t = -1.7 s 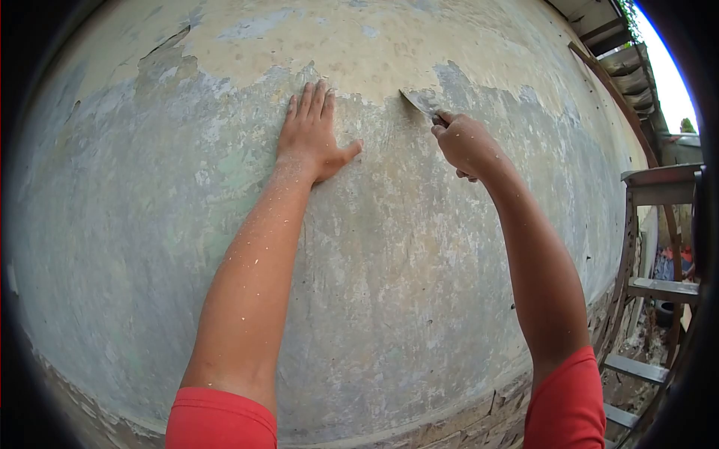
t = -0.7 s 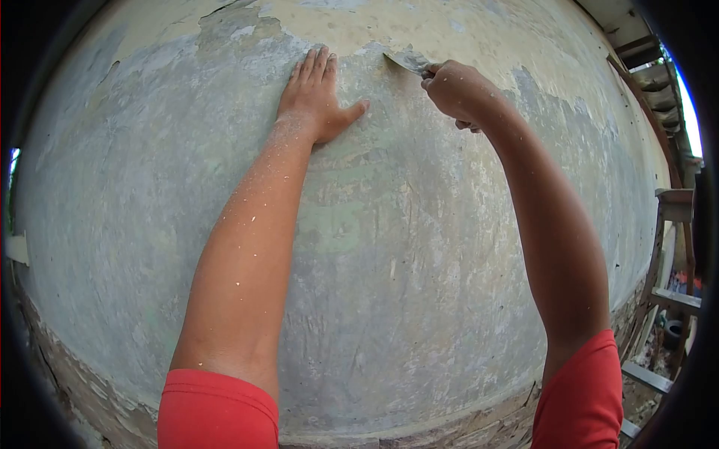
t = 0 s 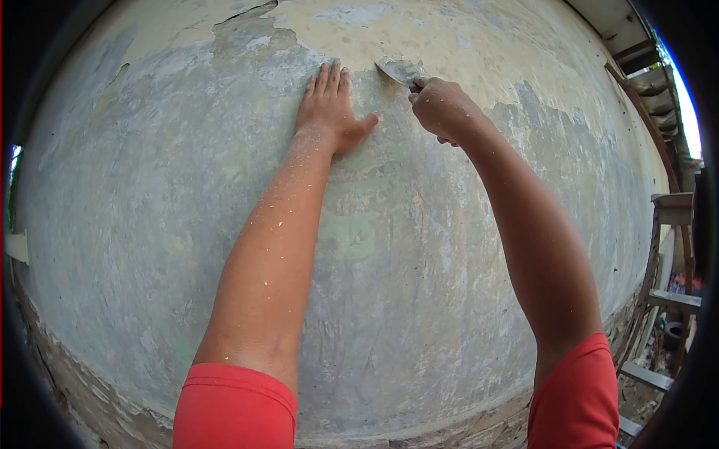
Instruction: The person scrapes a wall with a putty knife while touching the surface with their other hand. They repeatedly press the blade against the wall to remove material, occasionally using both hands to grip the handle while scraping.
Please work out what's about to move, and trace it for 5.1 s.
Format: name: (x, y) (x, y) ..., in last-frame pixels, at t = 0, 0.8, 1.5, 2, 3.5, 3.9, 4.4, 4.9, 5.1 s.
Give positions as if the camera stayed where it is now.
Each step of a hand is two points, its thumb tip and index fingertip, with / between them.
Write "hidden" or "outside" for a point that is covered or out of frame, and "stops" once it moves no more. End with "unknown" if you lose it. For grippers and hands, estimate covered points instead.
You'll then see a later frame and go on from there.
putty knife with dark red handle: (415, 85) (370, 88) (296, 75) (299, 93) (369, 108) (355, 114) (355, 126) (359, 107) (366, 118)
left hand: (371, 114)/(342, 65) (305, 119)/(273, 71) unknown
right hand: (416, 95)/(418, 97) (372, 101)/(374, 97) (296, 87)/(304, 89) (288, 102)/(304, 86) (366, 112)/(359, 120) (352, 100)/(348, 120) (345, 112)/(337, 118) (333, 128)/(329, 113) (346, 124)/(340, 112)

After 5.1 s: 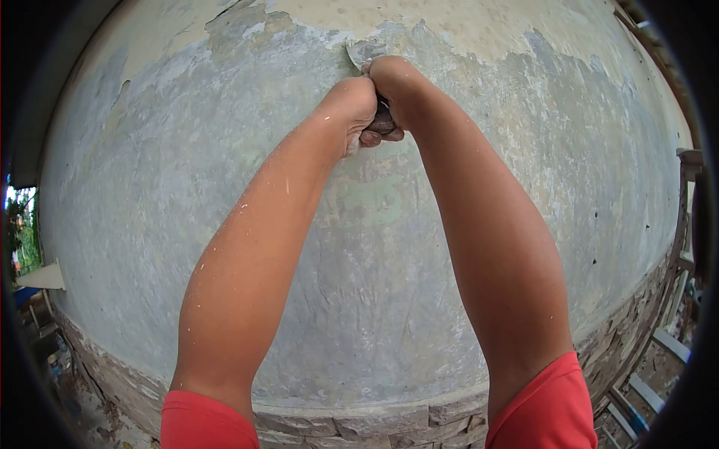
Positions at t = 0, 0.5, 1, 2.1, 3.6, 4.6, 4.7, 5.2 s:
putty knife with dark red handle: (374, 83) (388, 74) (382, 78) (382, 62) (429, 75) (364, 113) (352, 88) (352, 75)
left hand: (383, 88)/(396, 102) (405, 81)/(419, 91) (396, 83)/(414, 99) (392, 69)/(408, 80) (454, 84)/(469, 97) (376, 125)/(393, 141) (353, 82)/(367, 100) (350, 70)/(352, 90)
right hand: (357, 92)/(350, 81) (379, 94)/(365, 88) (365, 64)/(368, 84) (369, 54)/(369, 74) (403, 79)/(396, 73) (362, 105)/(383, 123) (367, 92)/(382, 106) (384, 126)/(398, 90)

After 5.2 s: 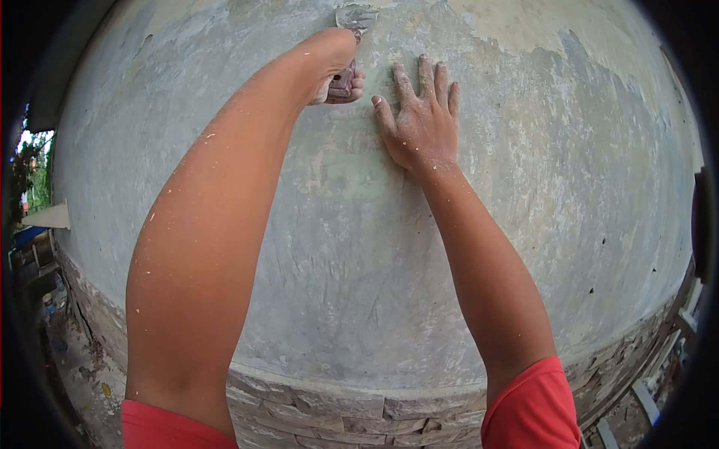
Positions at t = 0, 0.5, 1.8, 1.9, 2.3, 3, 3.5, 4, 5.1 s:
putty knife with dark red handle: (353, 43) (374, 47) (442, 45) (452, 58) (465, 57) (506, 79) (515, 93) (527, 102) (544, 86)
left hand: (352, 38)/(351, 57) (379, 70)/(362, 38) (437, 58)/(434, 58) (461, 49)/(456, 58) (473, 57)/(463, 72) (499, 79)/(493, 88) (502, 93)/(523, 72) (521, 100)/(531, 87) (542, 87)/(547, 80)
right hand: (381, 98)/(402, 64) (379, 103)/(400, 61) (460, 369)/(475, 346) (464, 373)/(478, 352) (520, 309)/(530, 287) (526, 108)/(507, 104) (523, 119)/(521, 101) (544, 133)/(538, 127) (566, 114)/(554, 114)

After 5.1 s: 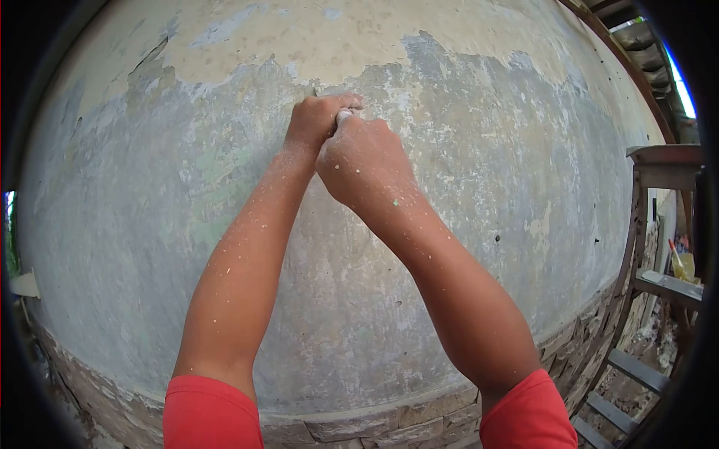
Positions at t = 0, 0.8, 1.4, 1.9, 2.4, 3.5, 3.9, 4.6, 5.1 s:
putty knife with dark red handle: (338, 114) (345, 112) (324, 111) (309, 115) (310, 108) (358, 104) (373, 105) (397, 97) (421, 91)
left hand: (351, 112)/(358, 102) (361, 109)/(364, 104) (341, 110)/(346, 103) (323, 109)/(333, 98) (318, 104)/(328, 90) (368, 101)/(371, 97) (377, 102)/(383, 93) (405, 95)/(408, 92) (426, 92)/(427, 92)
right hand: (342, 139)/(346, 140) (355, 141)/(356, 140) (328, 145)/(331, 137) (313, 146)/(317, 135) (318, 138)/(319, 124) (365, 132)/(364, 128) (381, 133)/(375, 124) (405, 111)/(401, 106) (430, 109)/(425, 103)

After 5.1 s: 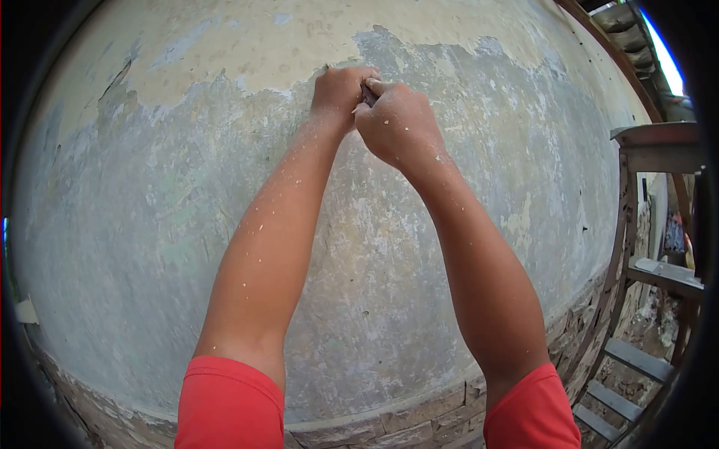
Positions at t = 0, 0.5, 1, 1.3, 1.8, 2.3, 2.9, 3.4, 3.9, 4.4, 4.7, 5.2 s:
putty knife with dark red handle: (366, 90) (389, 94) (394, 80) (379, 87) (377, 86) (416, 81) (443, 68) (437, 104) (367, 167) (336, 360) (311, 314) (367, 360)
left hand: (375, 90)/(377, 89) (392, 80)/(397, 73) (398, 85)/(398, 79) (384, 80)/(383, 85) (383, 85)/(378, 81) (418, 85)/(416, 82) (444, 74)/(435, 68) (431, 106)/(434, 100) (348, 186)/(370, 153) (318, 387)/(328, 363) (307, 351)/(335, 354) (372, 380)/(389, 381)
right hand: (372, 108)/(370, 103) (402, 112)/(396, 108) (414, 95)/(402, 96) (397, 107)/(388, 105) (386, 97)/(382, 99) (429, 94)/(422, 88) (456, 78)/(445, 75) (451, 121)/(444, 106) (377, 207)/(378, 162) (345, 406)/(348, 367) (319, 371)/(320, 328) (385, 416)/(403, 380)

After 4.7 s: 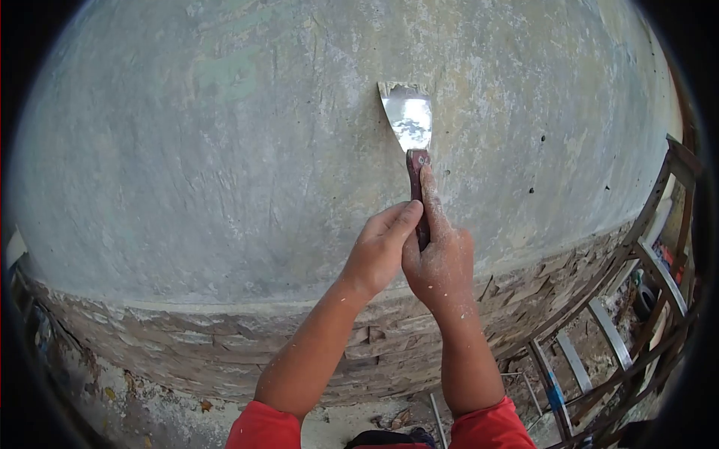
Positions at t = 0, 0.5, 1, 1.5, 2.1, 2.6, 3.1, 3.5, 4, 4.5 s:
putty knife with dark red handle: (417, 157) (438, 227) (454, 292) (411, 317) (304, 327) (233, 322) (165, 291) (121, 275) (110, 274) (92, 253)
left hand: (411, 201)/(431, 211) (443, 250)/(451, 255) (452, 311)/(454, 311) (414, 333)/(411, 329) (299, 338)/(307, 334) (227, 335)/(238, 330) (162, 307)/(177, 306) (118, 291)/(129, 290) (105, 284)/(117, 286) (90, 264)/(101, 270)
right hand: (411, 229)/(425, 175) (446, 295)/(467, 256) (474, 306)/(470, 290) (421, 331)/(407, 330) (306, 334)/(299, 339) (239, 334)/(234, 338) (165, 301)/(165, 302) (121, 283)/(124, 282) (107, 280)/(112, 286) (91, 258)/(93, 266)

